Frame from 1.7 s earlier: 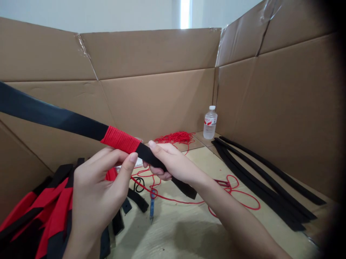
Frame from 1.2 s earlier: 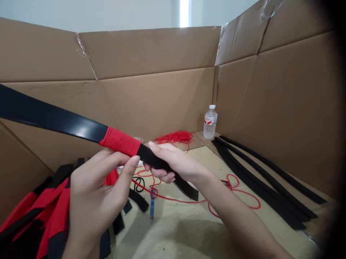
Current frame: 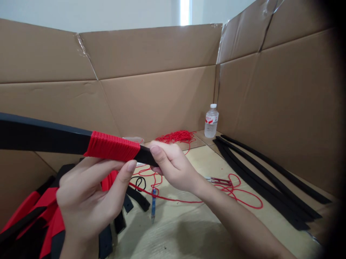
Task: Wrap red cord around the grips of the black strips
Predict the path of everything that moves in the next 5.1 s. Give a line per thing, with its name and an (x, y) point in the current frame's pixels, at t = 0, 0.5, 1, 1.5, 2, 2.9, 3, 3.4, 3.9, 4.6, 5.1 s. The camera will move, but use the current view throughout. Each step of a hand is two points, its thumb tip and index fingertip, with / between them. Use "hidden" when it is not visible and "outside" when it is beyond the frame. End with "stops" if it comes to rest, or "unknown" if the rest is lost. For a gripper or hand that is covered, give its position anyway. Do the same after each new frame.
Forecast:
curved black strip with red-wrapped grip: (112, 147) (111, 147) (110, 147) (111, 147) (114, 146) (121, 138) (119, 141) (116, 140) (102, 139) (104, 138) (105, 141)
long red cord: (149, 193) (149, 194) (148, 194) (148, 194) (148, 195) (146, 184) (145, 185) (144, 183) (140, 187) (138, 189) (139, 193)
left hand: (133, 160)/(133, 170) (133, 163)/(130, 173) (135, 163)/(130, 175) (134, 163)/(131, 174) (135, 162)/(134, 172) (134, 153)/(137, 161) (133, 155)/(139, 160) (131, 153)/(134, 160) (123, 146)/(124, 152) (119, 159)/(117, 163) (120, 159)/(112, 176)
right hand: (148, 145)/(148, 163) (151, 147)/(151, 149) (151, 146)/(149, 147) (150, 148)/(150, 150) (149, 145)/(148, 149) (144, 143)/(140, 155) (143, 146)/(139, 158) (139, 148)/(137, 167) (137, 157)/(145, 157) (136, 162)/(152, 179) (138, 163)/(152, 183)

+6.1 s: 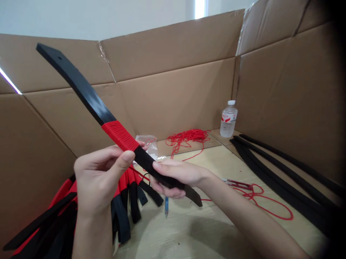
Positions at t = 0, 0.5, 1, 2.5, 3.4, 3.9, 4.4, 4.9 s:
curved black strip with red-wrapped grip: (119, 135) (111, 139) (125, 124) (123, 134) (119, 130) (121, 128) (121, 131) (118, 131)
long red cord: (145, 178) (160, 185) (157, 180) (155, 193) (156, 192) (155, 189) (157, 193) (156, 192)
left hand: (135, 151)/(134, 159) (139, 143)/(134, 155) (141, 147)/(138, 153) (137, 149)/(132, 162) (136, 147)/(133, 154) (136, 149)/(133, 159) (135, 151)/(130, 160) (135, 153)/(131, 160)
right hand: (149, 162)/(159, 190) (153, 158)/(157, 151) (161, 137)/(165, 155) (154, 155)/(171, 180) (149, 152)/(157, 158) (149, 153)/(162, 166) (150, 157)/(169, 167) (153, 158)/(169, 177)

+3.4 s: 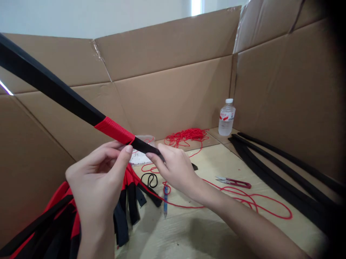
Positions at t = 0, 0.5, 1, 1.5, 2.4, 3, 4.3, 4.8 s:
curved black strip with red-wrapped grip: (114, 130) (116, 129) (115, 132) (112, 132) (102, 138) (115, 132) (114, 132) (106, 135)
left hand: (131, 148)/(129, 155) (132, 150)/(129, 160) (131, 152)/(126, 162) (130, 154)/(126, 162) (126, 147)/(120, 156) (137, 150)/(137, 158) (131, 152)/(127, 160) (125, 146)/(122, 158)
right hand: (146, 152)/(155, 159) (146, 154)/(159, 166) (147, 158)/(166, 168) (149, 159)/(167, 178) (142, 158)/(148, 160) (150, 155)/(154, 157) (142, 167)/(161, 179) (146, 161)/(154, 159)

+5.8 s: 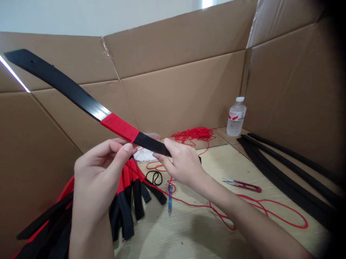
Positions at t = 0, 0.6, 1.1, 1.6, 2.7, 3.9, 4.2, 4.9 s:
curved black strip with red-wrapped grip: (119, 127) (116, 123) (117, 124) (114, 124) (118, 135) (109, 134) (111, 131) (119, 137)
long red cord: (157, 188) (158, 187) (155, 192) (154, 189) (156, 187) (146, 199) (149, 194) (151, 199)
left hand: (133, 145)/(131, 155) (133, 144)/(133, 149) (128, 143)/(130, 152) (131, 144)/(131, 154) (134, 150)/(134, 160) (127, 153)/(122, 164) (128, 145)/(125, 158) (140, 154)/(135, 166)
right hand: (154, 153)/(164, 153) (151, 152)/(157, 165) (154, 149)/(166, 167) (158, 148)/(166, 177) (165, 157)/(163, 160) (144, 186)/(161, 187) (150, 173)/(156, 173) (151, 160)/(164, 155)

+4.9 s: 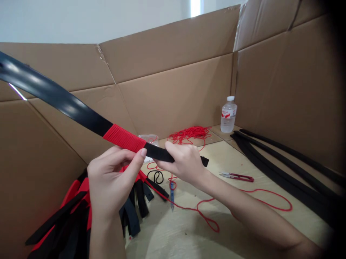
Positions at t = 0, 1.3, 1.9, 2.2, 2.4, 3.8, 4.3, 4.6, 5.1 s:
curved black strip with red-wrapped grip: (123, 139) (110, 144) (111, 148) (114, 144) (115, 142) (110, 139) (111, 128) (111, 129) (114, 133)
left hand: (144, 153)/(141, 164) (123, 150)/(135, 166) (135, 162)/(140, 164) (138, 147)/(144, 158) (136, 145)/(144, 155) (137, 142)/(132, 172) (135, 140)/(144, 134) (133, 141)/(139, 132) (128, 144)/(142, 137)
right hand: (153, 158)/(165, 153) (144, 179)/(163, 182) (145, 178)/(170, 183) (146, 176)/(168, 179) (146, 175)/(169, 179) (165, 155)/(166, 154) (153, 160)/(165, 168) (149, 170)/(170, 170) (150, 178)/(176, 184)

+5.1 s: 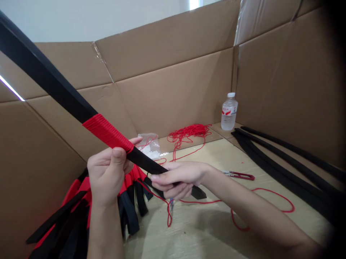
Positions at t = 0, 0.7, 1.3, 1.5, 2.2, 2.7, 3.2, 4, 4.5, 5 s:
curved black strip with red-wrapped grip: (107, 133) (109, 140) (101, 133) (103, 132) (105, 136) (106, 134) (106, 129) (108, 129) (112, 129) (112, 130)
long red cord: (153, 194) (150, 196) (149, 194) (149, 195) (149, 196) (148, 193) (147, 192) (145, 192) (150, 190) (152, 190)
left hand: (121, 144)/(137, 137) (131, 156)/(136, 154) (124, 137)/(134, 140) (116, 137)/(130, 148) (129, 145)/(121, 165) (125, 146)/(115, 169) (127, 143)/(122, 165) (127, 141)/(119, 165) (134, 138)/(124, 163) (135, 139)/(122, 166)
right hand: (145, 178)/(172, 184) (151, 176)/(174, 185) (146, 161)/(157, 151) (146, 161)/(159, 153) (148, 158)/(163, 155) (149, 158)/(163, 163) (150, 155)/(166, 165) (150, 152)/(163, 175) (157, 141)/(164, 157) (158, 138)/(164, 159)

